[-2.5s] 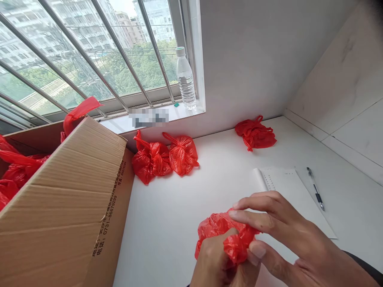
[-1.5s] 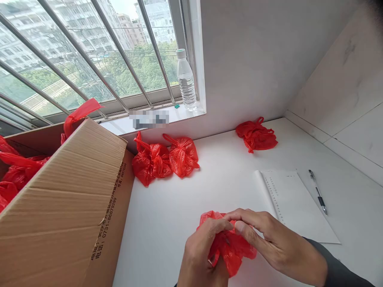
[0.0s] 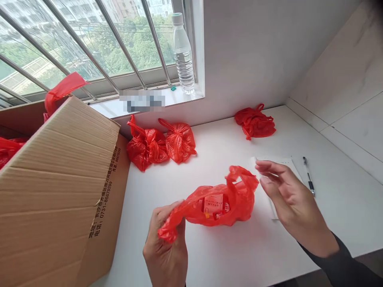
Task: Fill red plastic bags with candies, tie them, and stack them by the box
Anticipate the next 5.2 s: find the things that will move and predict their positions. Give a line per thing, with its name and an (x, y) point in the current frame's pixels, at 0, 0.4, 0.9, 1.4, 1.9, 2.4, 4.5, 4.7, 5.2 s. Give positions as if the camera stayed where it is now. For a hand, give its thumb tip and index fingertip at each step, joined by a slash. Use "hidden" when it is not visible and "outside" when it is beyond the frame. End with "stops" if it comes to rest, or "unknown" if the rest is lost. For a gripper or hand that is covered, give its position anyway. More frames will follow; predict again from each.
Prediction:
red plastic bag of candies: (214, 205) (213, 210) (221, 211) (220, 211) (218, 215) (220, 216) (253, 253) (251, 249) (238, 242)
left hand: (183, 214)/(183, 205) (188, 213)/(190, 214) (201, 216)/(213, 221) (191, 218)/(200, 226) (198, 222)/(207, 217) (199, 219)/(205, 216) (271, 241)/(274, 276) (238, 210)/(252, 232) (233, 227)/(236, 230)
right hand: (267, 183)/(261, 168) (231, 224)/(224, 231) (232, 223)/(225, 228) (239, 212)/(236, 223) (244, 222)/(228, 223) (251, 233)/(232, 225) (264, 248)/(242, 216) (259, 223)/(247, 221) (237, 204)/(221, 198)

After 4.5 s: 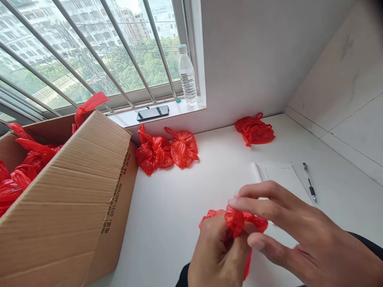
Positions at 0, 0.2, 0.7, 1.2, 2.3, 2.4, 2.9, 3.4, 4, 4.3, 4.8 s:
red plastic bag of candies: (233, 227) (235, 229) (229, 229) (228, 228) (172, 206) (156, 197) (151, 183) (143, 186) stops
left hand: (252, 224)/(257, 256) (229, 203)/(242, 223) (228, 222)/(229, 223) (216, 220)/(223, 200) (153, 197)/(147, 185) (145, 189)/(132, 179) (153, 187)/(143, 181) (159, 185)/(153, 177) (174, 202)/(172, 192) (184, 215)/(184, 203) (165, 253)/(164, 239)
right hand: (249, 231)/(230, 204) (247, 214)/(237, 212) (231, 201)/(218, 196) (230, 204)/(228, 210) (223, 241)/(216, 234) (224, 241)/(217, 236) (222, 236)/(217, 243) (224, 232)/(220, 242) (227, 232)/(221, 239) (254, 241)/(248, 249) (259, 240)/(247, 230)

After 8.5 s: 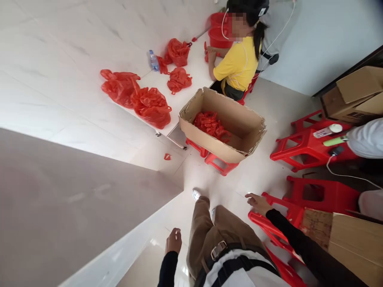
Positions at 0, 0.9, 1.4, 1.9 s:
left hand: (186, 233)/(183, 230) (211, 130)/(214, 131) (214, 125)/(212, 128) (214, 128)/(212, 127)

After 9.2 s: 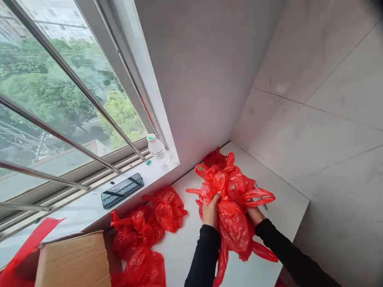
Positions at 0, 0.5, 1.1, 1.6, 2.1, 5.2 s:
bunch of tied red bags: (230, 203) (218, 170) (217, 175) (216, 177) (219, 175) (219, 175)
left hand: (214, 191)/(214, 189) (205, 160)/(203, 161) (208, 169)/(203, 168) (203, 182)/(197, 178) (208, 199)/(201, 190) unknown

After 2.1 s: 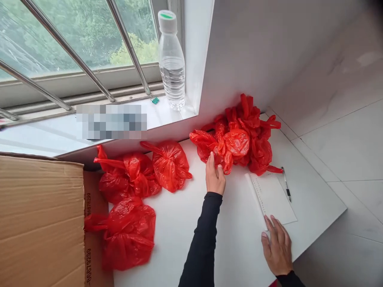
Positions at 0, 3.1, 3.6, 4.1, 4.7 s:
small knotted red bag: hidden hidden hidden (267, 209) (222, 261)
right hand: (263, 235)/(266, 218) outside (270, 165)/(271, 156) (275, 209)/(269, 198) (230, 259)/(218, 258)

